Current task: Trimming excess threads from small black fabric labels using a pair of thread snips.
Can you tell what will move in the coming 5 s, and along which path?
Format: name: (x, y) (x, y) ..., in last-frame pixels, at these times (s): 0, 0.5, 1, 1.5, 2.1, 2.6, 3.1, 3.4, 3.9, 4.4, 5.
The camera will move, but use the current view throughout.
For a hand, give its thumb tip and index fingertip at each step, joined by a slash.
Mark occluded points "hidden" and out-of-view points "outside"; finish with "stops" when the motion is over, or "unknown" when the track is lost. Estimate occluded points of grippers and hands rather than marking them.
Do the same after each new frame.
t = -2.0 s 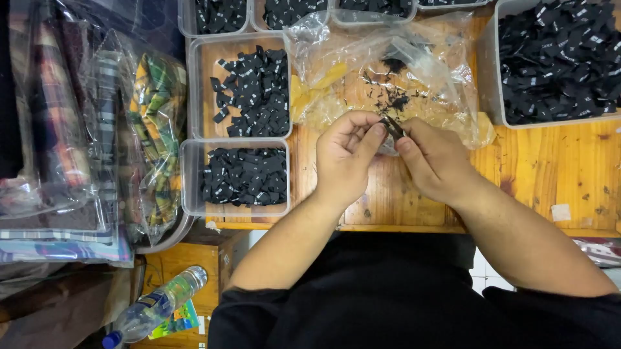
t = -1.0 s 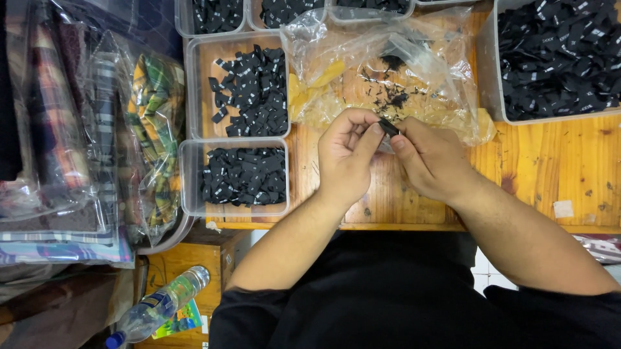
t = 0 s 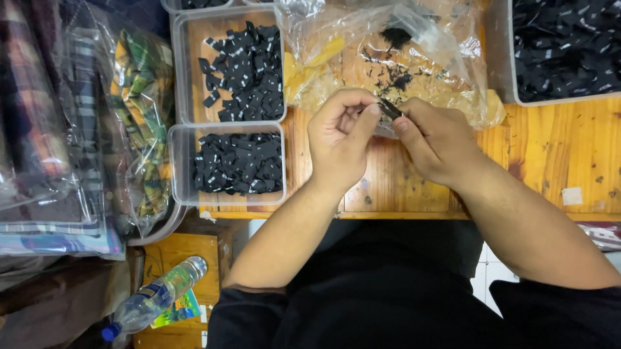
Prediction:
thread snips: (392, 111) (393, 112) (394, 110) (394, 109) (393, 110) (394, 109) (424, 110) (425, 107) (434, 100) (432, 102) (415, 108)
small black fabric label: (378, 103) (380, 103) (383, 104) (382, 103) (382, 104) (384, 105) (394, 105) (398, 108) (396, 108) (401, 112) (386, 96)
left hand: (376, 106)/(374, 101) (376, 108)/(376, 102) (378, 109)/(379, 102) (379, 108)/(379, 102) (378, 107)/(378, 102) (380, 108)/(379, 104) (392, 111)/(388, 84) (398, 113)/(389, 77) (397, 114)/(383, 79) (398, 116)/(393, 85) (379, 106)/(382, 91)
right hand: (402, 117)/(401, 129) (401, 119)/(401, 130) (403, 118)/(401, 128) (403, 117)/(401, 129) (403, 115)/(401, 130) (402, 113)/(399, 128) (404, 110)/(404, 92) (405, 104)/(403, 101) (413, 104)/(411, 100) (410, 111)/(412, 104) (401, 113)/(397, 108)

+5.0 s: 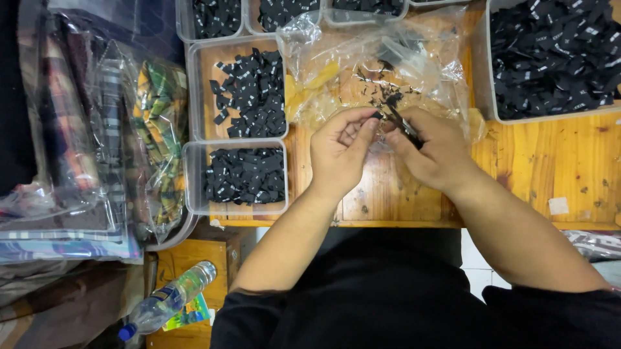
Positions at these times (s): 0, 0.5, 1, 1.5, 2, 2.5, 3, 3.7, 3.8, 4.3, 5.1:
thread snips: (404, 126) (386, 120) (383, 124) (385, 123) (396, 114) (426, 142) (424, 151) (468, 144) (488, 128) (433, 129) (411, 115)
small black fabric label: (376, 115) (369, 114) (369, 114) (370, 113) (366, 109) (381, 132) (309, 24) hidden hidden hidden hidden
clear plastic bag with thread scraps: (380, 82) (380, 82) (380, 82) (380, 82) (380, 82) (380, 82) (380, 82) (396, 88) (400, 86) (380, 90) (376, 86)
left hand: (371, 124)/(373, 111) (364, 120)/(368, 115) (366, 120)/(369, 115) (368, 120)/(370, 114) (349, 116)/(368, 103) (374, 137)/(376, 121) (340, 26)/(341, 3) (393, 51)/(400, 23) (406, 75)/(399, 29) (368, 89)/(372, 47) (387, 115)/(374, 50)
right hand: (390, 130)/(387, 125) (391, 132)/(389, 135) (386, 133)/(387, 136) (388, 128)/(390, 138) (402, 123)/(390, 125) (404, 133)/(406, 126) (400, 150)/(404, 133) (448, 127)/(438, 117) (471, 116)/(459, 102) (427, 130)/(434, 99) (418, 130)/(422, 102)

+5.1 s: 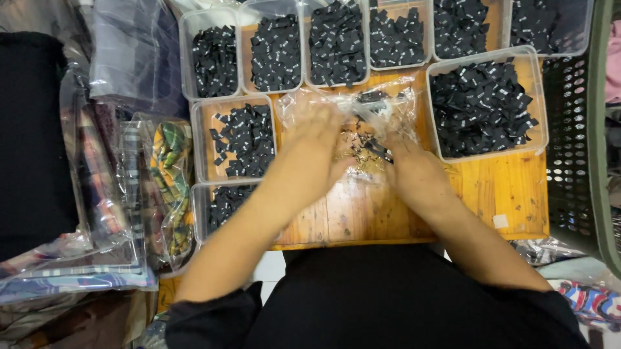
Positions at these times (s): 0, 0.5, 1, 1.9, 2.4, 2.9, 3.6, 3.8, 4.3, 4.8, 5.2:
thread snips: (379, 151) (481, 124) (503, 110) (493, 99) (469, 97) (465, 100) (495, 98) (499, 103) (384, 211) (372, 211) (390, 213)
handful of black fabric labels: hidden hidden hidden hidden hidden hidden (485, 96) (486, 100) (373, 210) (361, 204) (365, 208)
left hand: (355, 162)/(343, 114) (380, 190)/(381, 168) (386, 189)/(392, 183) (377, 191)/(382, 186) (375, 189)/(382, 186) (374, 189)/(380, 187) (367, 189)/(373, 185) (347, 189)/(357, 178) (310, 189)/(328, 168) (342, 205)/(347, 202) (339, 207)/(345, 200)
right hand: (385, 163)/(388, 140) (465, 117)/(467, 99) (471, 116)/(498, 84) (479, 97)/(487, 91) (458, 103)/(469, 89) (448, 109)/(462, 80) (471, 93)/(476, 87) (471, 98)/(475, 93) (367, 212)/(366, 207) (366, 214)/(358, 201) (385, 211)/(377, 202)

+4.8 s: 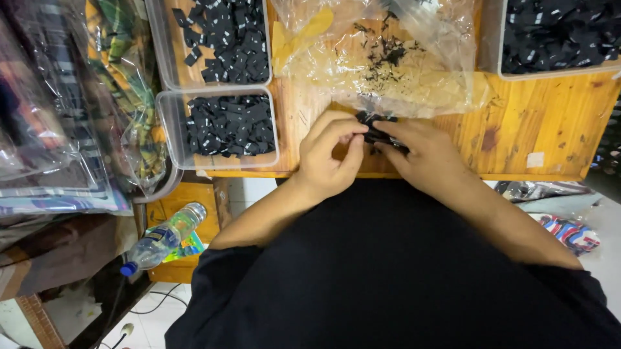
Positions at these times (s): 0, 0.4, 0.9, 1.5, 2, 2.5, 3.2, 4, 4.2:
thread snips: (390, 141) (411, 145) (409, 145) (409, 144) (409, 142) (412, 145) (418, 105) (418, 93) (419, 82)
small black fabric label: hidden hidden hidden hidden hidden hidden (390, 94) (381, 78) (381, 83)
left hand: (358, 133)/(366, 128) (351, 134)/(360, 125) (357, 134)/(361, 109) (351, 137)/(356, 117) (353, 127)/(359, 116) (354, 138)/(361, 135) (391, 100)/(385, 96) (379, 83)/(370, 58) (379, 87)/(373, 62)
right hand: (381, 144)/(375, 127) (404, 142)/(396, 130) (394, 145)/(396, 121) (399, 144)/(394, 123) (397, 144)/(394, 125) (397, 144)/(392, 130) (403, 98)/(398, 81) (401, 86)/(401, 76) (419, 91)/(401, 87)

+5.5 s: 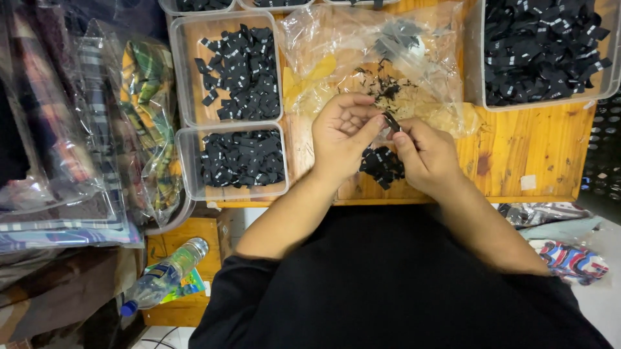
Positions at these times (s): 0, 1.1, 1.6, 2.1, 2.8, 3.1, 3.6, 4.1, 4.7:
thread snips: (393, 123) (396, 118) (417, 134) (422, 128) (409, 130) (407, 132) (406, 128) (406, 131) (406, 134)
small black fabric label: (384, 115) (386, 113) (393, 117) (397, 118) (380, 113) (377, 112) (378, 111) (381, 114) (380, 117)
left hand: (380, 119)/(370, 99) (383, 116)/(371, 100) (389, 125)/(382, 105) (388, 123)/(381, 99) (377, 115)/(368, 94) stops
right hand: (401, 129)/(392, 134) (409, 125)/(394, 142) (405, 125)/(398, 116) (405, 120)/(406, 118) (407, 134)/(411, 121) (407, 137)/(406, 123) (407, 130)/(406, 115) (405, 135)/(409, 122) (404, 136)/(409, 123)

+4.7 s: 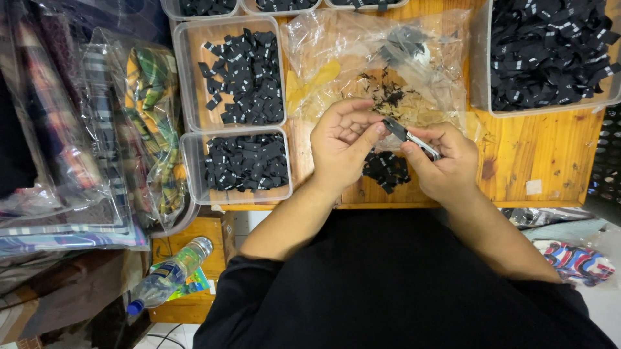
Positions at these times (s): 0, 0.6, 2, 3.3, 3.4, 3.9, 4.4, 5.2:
thread snips: (409, 138) (409, 137) (411, 139) (428, 132) (430, 130) (421, 139) (423, 139) (408, 134)
small black fabric label: (383, 121) (385, 122) (386, 126) (388, 124) (388, 128) (303, 55) hidden hidden
left hand: (381, 125)/(368, 100) (382, 125)/(371, 101) (384, 131)/(375, 104) (376, 129)/(380, 110) (383, 134)/(383, 114) (294, 57)/(291, 42) outside (359, 170)/(367, 150)
right hand: (408, 140)/(412, 127) (407, 140)/(411, 128) (412, 140)/(414, 130) (426, 135)/(432, 119) (431, 133)/(435, 119) (418, 145)/(423, 130) (418, 146)/(425, 131) (403, 141)/(414, 123)

